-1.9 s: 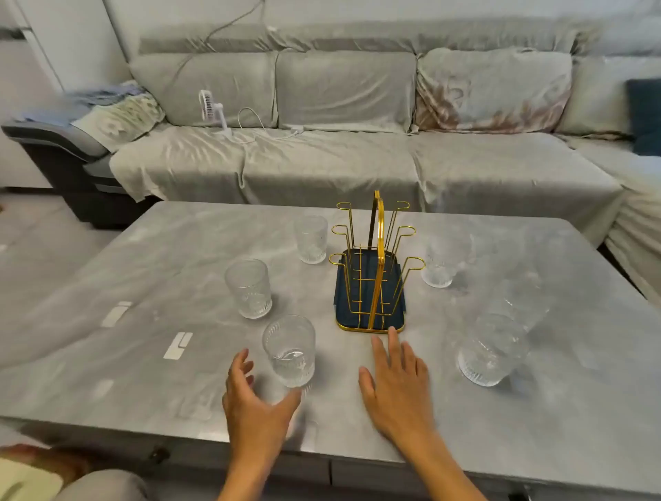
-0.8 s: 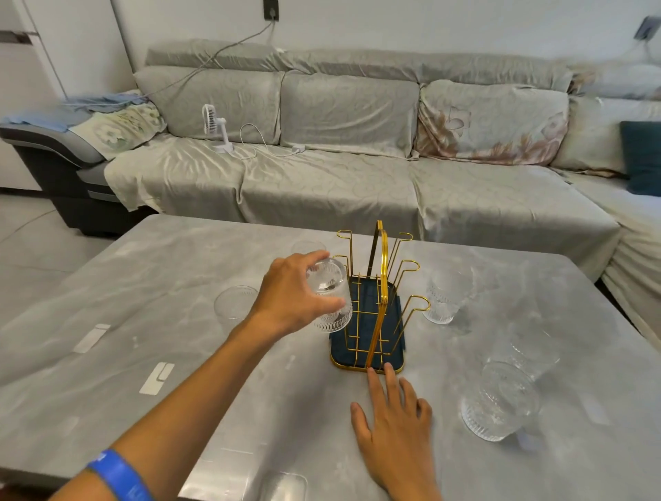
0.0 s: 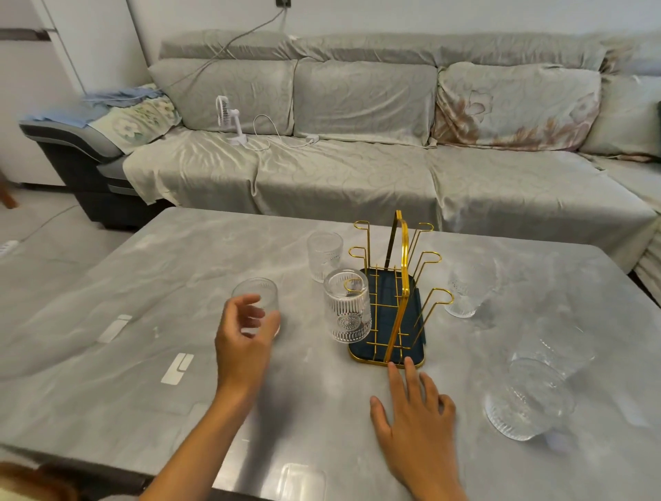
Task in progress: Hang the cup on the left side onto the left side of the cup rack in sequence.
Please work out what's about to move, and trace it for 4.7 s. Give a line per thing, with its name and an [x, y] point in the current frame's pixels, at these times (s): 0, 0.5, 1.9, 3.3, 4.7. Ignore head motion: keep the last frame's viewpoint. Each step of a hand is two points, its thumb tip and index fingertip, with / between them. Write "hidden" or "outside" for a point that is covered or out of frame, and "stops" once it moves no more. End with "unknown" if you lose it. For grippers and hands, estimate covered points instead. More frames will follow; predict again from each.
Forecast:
clear ribbed glass cup: [257, 305] [257, 305] [357, 265] [350, 264] [350, 264]
clear ribbed glass cup: [324, 256] [324, 256] hidden [292, 256] [360, 237]
left hand: [279, 318]/[256, 301] [277, 327]/[250, 300] [364, 275]/[361, 240] [317, 257]/[295, 249] [374, 225]/[355, 200]
right hand: [374, 399]/[391, 359] [372, 397]/[390, 357] [368, 396]/[389, 356] [371, 379]/[386, 406] [374, 381]/[387, 389]

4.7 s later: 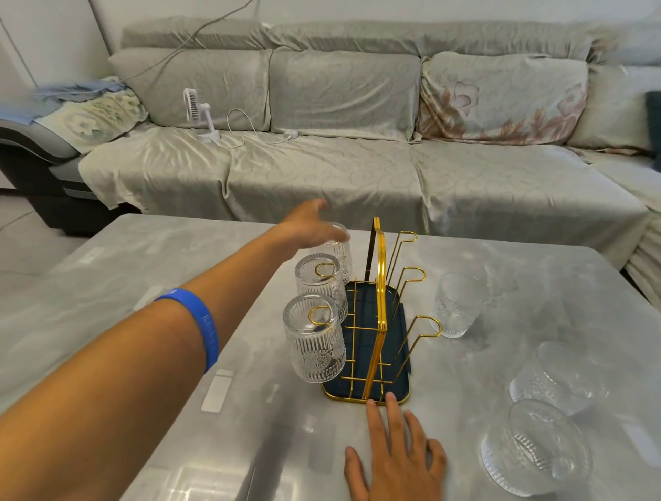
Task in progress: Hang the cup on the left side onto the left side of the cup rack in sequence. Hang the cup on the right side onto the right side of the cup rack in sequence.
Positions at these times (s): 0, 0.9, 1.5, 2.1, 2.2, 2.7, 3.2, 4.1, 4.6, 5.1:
clear ribbed glass cup: [533, 448] [534, 445] [545, 321] [424, 350] [422, 349] [429, 350] stops
clear ribbed glass cup: [557, 380] [557, 380] [557, 380] [557, 380] [557, 380] [557, 380] [574, 338] [416, 283] [417, 289] [417, 289]
left hand: [349, 235]/[328, 205] [362, 450]/[338, 388] [367, 454]/[336, 389] [375, 468]/[336, 391] [373, 467]/[337, 390] [371, 469]/[335, 393] [374, 467]/[337, 392] stops
right hand: [350, 431]/[368, 430] [498, 475]/[557, 449] [499, 343]/[532, 268] [408, 355]/[426, 299] [407, 352]/[425, 299] [547, 413]/[616, 398] [534, 358]/[574, 325] [395, 287]/[412, 245] [453, 256]/[455, 248] [445, 316]/[481, 287]

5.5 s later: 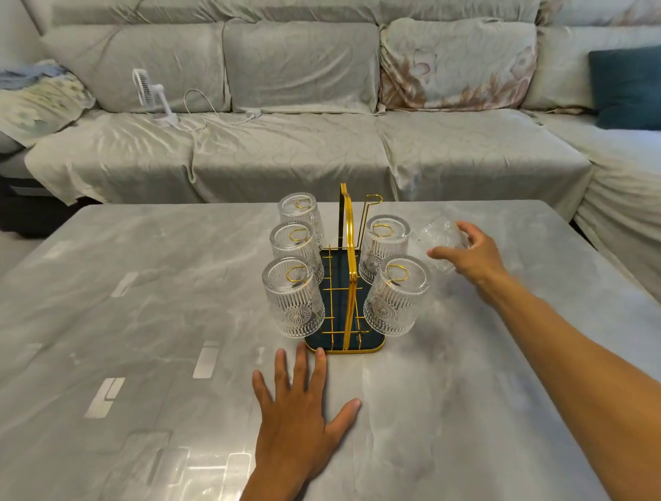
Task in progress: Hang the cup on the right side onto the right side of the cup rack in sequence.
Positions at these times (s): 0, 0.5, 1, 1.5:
clear ribbed glass cup: [437, 245] [393, 168] [377, 201] [377, 209]
left hand: [359, 397]/[322, 346] [358, 400]/[321, 369] [360, 398]/[322, 373] [358, 395]/[320, 381]
right hand: [427, 247]/[453, 222] [377, 165]/[408, 136] [362, 210]/[378, 182] [363, 216]/[378, 191]

